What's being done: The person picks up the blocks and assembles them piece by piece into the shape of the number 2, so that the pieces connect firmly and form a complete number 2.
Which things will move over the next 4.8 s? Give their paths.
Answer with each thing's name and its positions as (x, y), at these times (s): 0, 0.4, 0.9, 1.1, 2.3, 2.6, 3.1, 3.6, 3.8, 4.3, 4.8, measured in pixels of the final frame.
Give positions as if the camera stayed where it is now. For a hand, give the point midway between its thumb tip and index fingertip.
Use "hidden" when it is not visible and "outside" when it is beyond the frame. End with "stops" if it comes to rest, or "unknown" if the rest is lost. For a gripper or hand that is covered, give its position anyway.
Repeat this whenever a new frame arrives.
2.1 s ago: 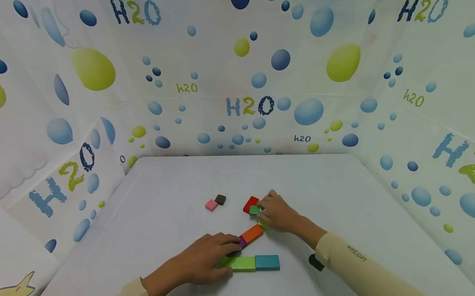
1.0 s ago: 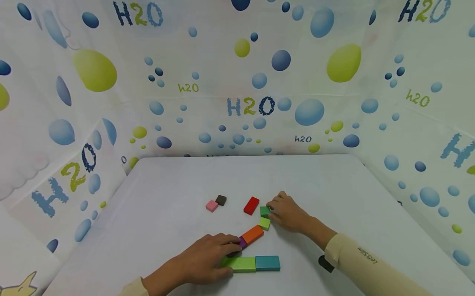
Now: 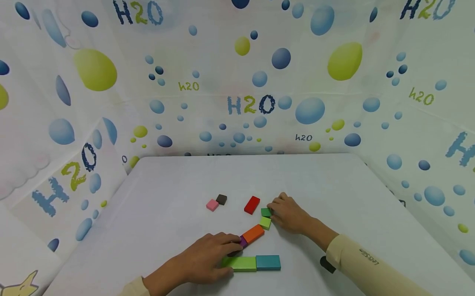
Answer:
small dark brown square block: (222, 199) (222, 199) (222, 199) (222, 199) (222, 199) (222, 199) (221, 200) (220, 200) (220, 200) (227, 195) (238, 191)
right hand: (263, 213) (263, 210) (253, 204) (246, 201) (221, 198) (220, 203) (220, 203) (220, 203) (220, 202) (227, 198) (237, 194)

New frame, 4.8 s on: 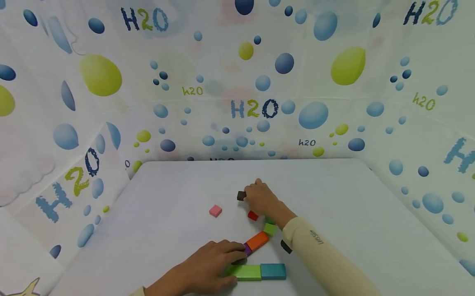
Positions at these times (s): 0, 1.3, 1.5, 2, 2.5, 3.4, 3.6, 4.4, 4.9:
small dark brown square block: (242, 196) (272, 202) (272, 203) (270, 206) (269, 208) (268, 209) (268, 209) hidden hidden
right hand: (241, 198) (269, 202) (269, 203) (268, 206) (266, 207) (264, 208) (263, 206) (253, 205) (250, 209)

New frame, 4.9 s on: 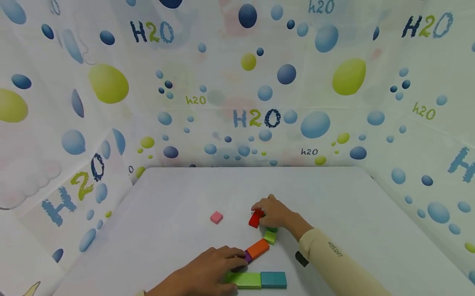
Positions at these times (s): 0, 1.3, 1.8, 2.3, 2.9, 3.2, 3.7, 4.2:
red rectangular block: (256, 218) (250, 211) (252, 212) stops
left hand: (238, 278) (239, 278) (239, 278) (240, 277) (241, 261) (237, 246) (221, 219) (211, 219)
right hand: (251, 216) (249, 212) (251, 212) (252, 214) (254, 208) (259, 206) (257, 221) (256, 245)

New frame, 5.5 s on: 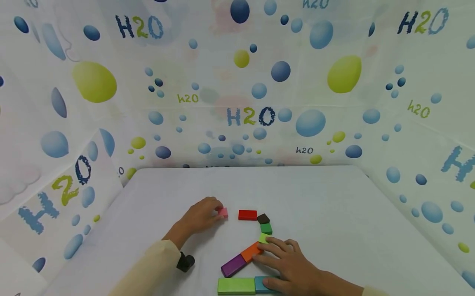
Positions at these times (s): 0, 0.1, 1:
small pink square block: (223, 213) (224, 212) (233, 216)
left hand: (218, 215) (219, 215) (228, 219)

